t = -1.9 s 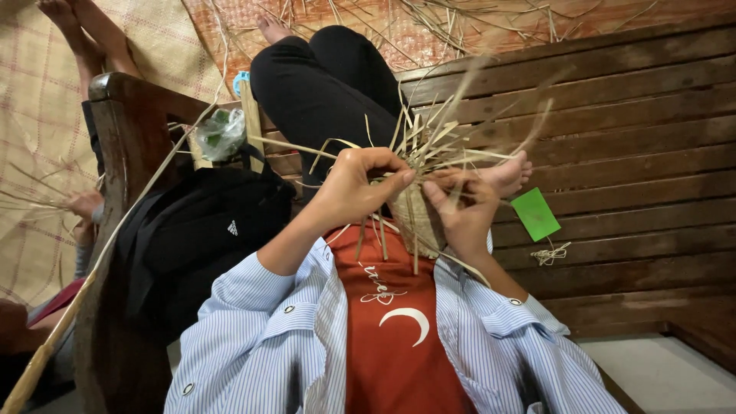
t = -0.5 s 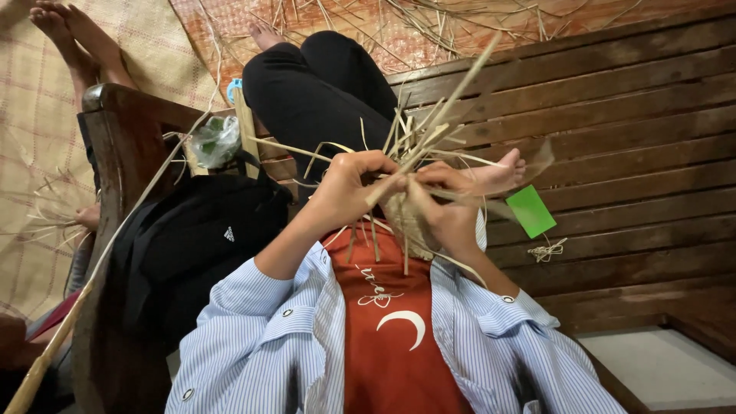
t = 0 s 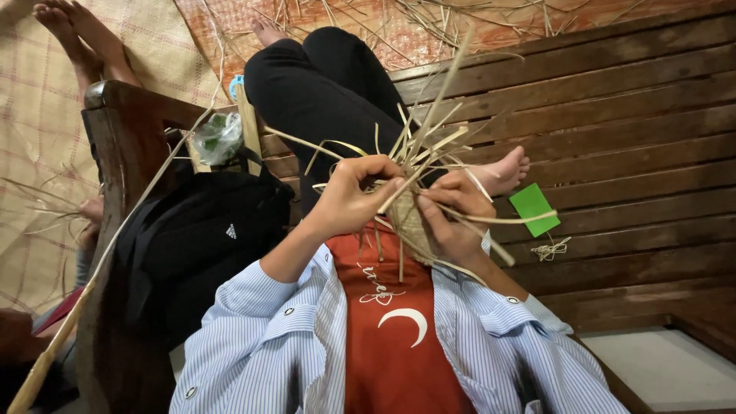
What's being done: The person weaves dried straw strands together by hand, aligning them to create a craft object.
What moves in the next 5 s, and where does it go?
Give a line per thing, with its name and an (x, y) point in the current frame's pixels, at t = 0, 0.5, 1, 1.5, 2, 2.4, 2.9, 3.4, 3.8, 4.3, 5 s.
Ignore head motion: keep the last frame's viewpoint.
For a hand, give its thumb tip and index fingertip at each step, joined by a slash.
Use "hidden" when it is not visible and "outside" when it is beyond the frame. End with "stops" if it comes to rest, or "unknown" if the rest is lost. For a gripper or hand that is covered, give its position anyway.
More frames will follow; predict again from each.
right hand: (417, 197)/(423, 194) (412, 186)/(418, 181) (412, 186)/(419, 179) (415, 187)/(423, 188) (403, 216)/(403, 210) (419, 189)/(427, 192) (423, 182)/(428, 183) (411, 192)/(419, 182) (403, 185)/(412, 180) (409, 189)/(423, 174) (413, 203)/(411, 190)

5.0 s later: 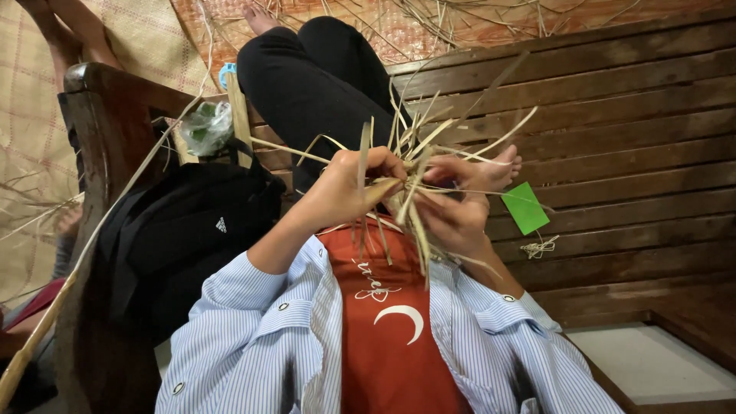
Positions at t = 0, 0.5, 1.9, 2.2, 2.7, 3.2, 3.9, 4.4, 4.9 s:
woven straw craft with loose strands: (405, 206) (409, 208) (396, 206) (393, 208) (388, 213) stops
left hand: (399, 189)/(402, 182) (398, 182)/(401, 178) (397, 166)/(398, 151) (403, 173)/(395, 145) (389, 181)/(389, 158) (386, 185)/(391, 181) (387, 179)/(391, 176) (381, 185)/(389, 181) (377, 188)/(386, 184)
right hand: (414, 201)/(412, 188) (405, 180)/(412, 175) (410, 175)/(425, 175) (422, 177)/(434, 179) (412, 190)/(421, 182) (401, 192)/(411, 186) (399, 189)/(410, 190) (404, 183)/(410, 178) (398, 185)/(406, 178)

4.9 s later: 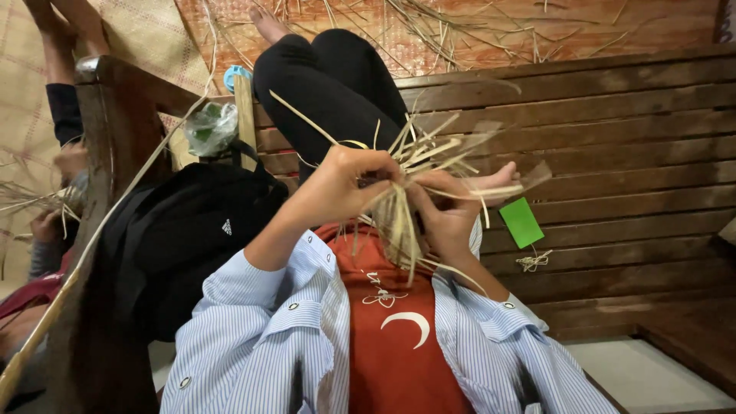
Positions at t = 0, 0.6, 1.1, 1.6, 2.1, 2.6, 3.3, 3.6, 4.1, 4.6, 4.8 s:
woven straw craft with loose strands: (397, 215) (395, 219) (394, 217) (377, 198) (374, 204) (390, 207) (389, 211) (386, 212) (394, 211) stops
left hand: (386, 189)/(396, 185) (391, 186)/(393, 183) (390, 185)/(395, 140) (369, 164)/(364, 113) (379, 179)/(376, 124) (374, 180)/(380, 123) (373, 177)/(383, 174) (375, 176)/(383, 151) (386, 184)/(387, 146) (386, 185)/(378, 159) (385, 185)/(384, 159)
right hand: (404, 188)/(412, 182) (399, 195)/(412, 189) (405, 193)/(411, 187) (608, 321)/(608, 348) (381, 213)/(392, 219) (392, 179)/(403, 172) (394, 180)/(392, 180) (389, 183)/(385, 185) (398, 174)/(405, 178) (405, 183)/(399, 174) (408, 181)/(393, 164)

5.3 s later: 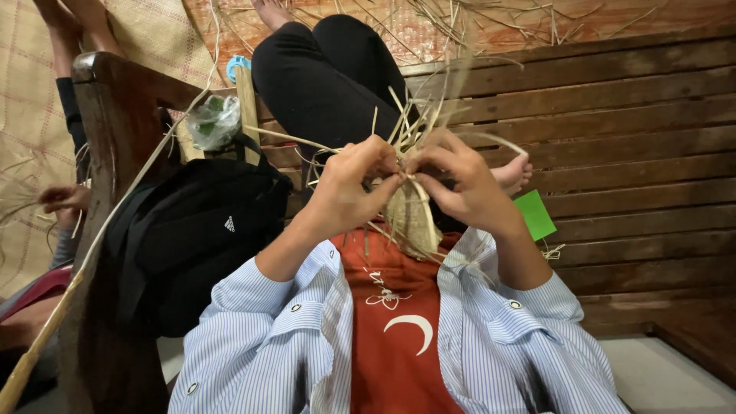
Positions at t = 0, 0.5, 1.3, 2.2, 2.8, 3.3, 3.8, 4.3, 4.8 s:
woven straw craft with loose strands: (409, 208) (409, 208) (413, 212) (390, 215) (390, 203) (394, 200) (392, 210) stops
left hand: (402, 180)/(394, 168) (400, 183)/(406, 164) (402, 183)/(399, 182) (397, 185)/(394, 181) (395, 181)/(396, 181) (397, 178)/(398, 182) (389, 176)/(390, 181) (386, 182)/(384, 186) (385, 181)/(402, 166)
right hand: (412, 177)/(408, 167) (412, 171)/(411, 166) (410, 167)/(417, 165) (397, 216)/(413, 211) (383, 207)/(399, 210) (386, 201)/(397, 206) (398, 195)/(402, 195) (402, 187)/(407, 182) (405, 180)/(408, 181)

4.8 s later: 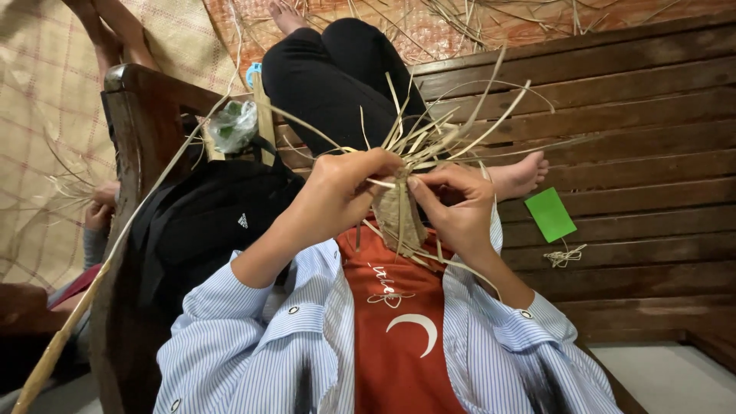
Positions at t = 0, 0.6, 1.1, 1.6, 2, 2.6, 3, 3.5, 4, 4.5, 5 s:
left hand: (388, 182)/(404, 167) (388, 188)/(391, 156) (379, 186)/(383, 150) (374, 181)/(377, 150) (394, 188)/(389, 162) (401, 189)/(387, 162) (400, 184)/(390, 158) (394, 190)/(385, 158) (393, 186)/(382, 154) (390, 179)/(378, 143) (399, 195)/(396, 158)
right hand: (410, 182)/(413, 182) (400, 179)/(407, 169) (393, 198)/(396, 196) (395, 196)/(392, 191) (413, 181)/(409, 178) (413, 189)/(418, 182) (412, 183)/(414, 180) (408, 183)/(412, 171) (408, 187)/(408, 184) (399, 194)/(396, 185) (412, 201)/(428, 197)

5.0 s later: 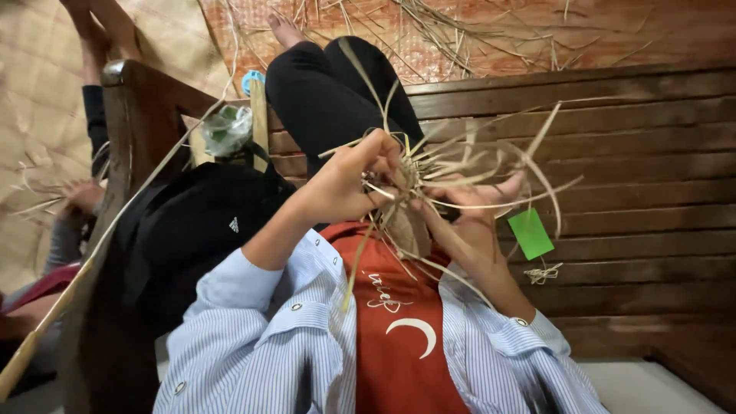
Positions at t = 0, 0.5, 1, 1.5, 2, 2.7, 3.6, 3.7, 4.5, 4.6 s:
woven straw craft with loose strands: (405, 215) (401, 219) (430, 211) (431, 209) (425, 206) (433, 209) (424, 216) stops
left hand: (397, 197)/(396, 162) (414, 193)/(420, 148) (338, 119)/(340, 106) (436, 190)/(430, 177) (427, 184)/(427, 171) (435, 190)/(433, 182) (429, 194)/(426, 193) (429, 193)/(428, 194) (434, 187)/(430, 184) (432, 187)/(429, 180)
right hand: (409, 205)/(424, 201) (392, 232)/(386, 211) (429, 201)/(417, 188) (415, 207)/(436, 177) (439, 177)/(450, 174) (445, 176)/(499, 125) (440, 191)/(442, 186) (440, 191)/(442, 189) (433, 186)/(442, 184) (435, 184)/(443, 183)

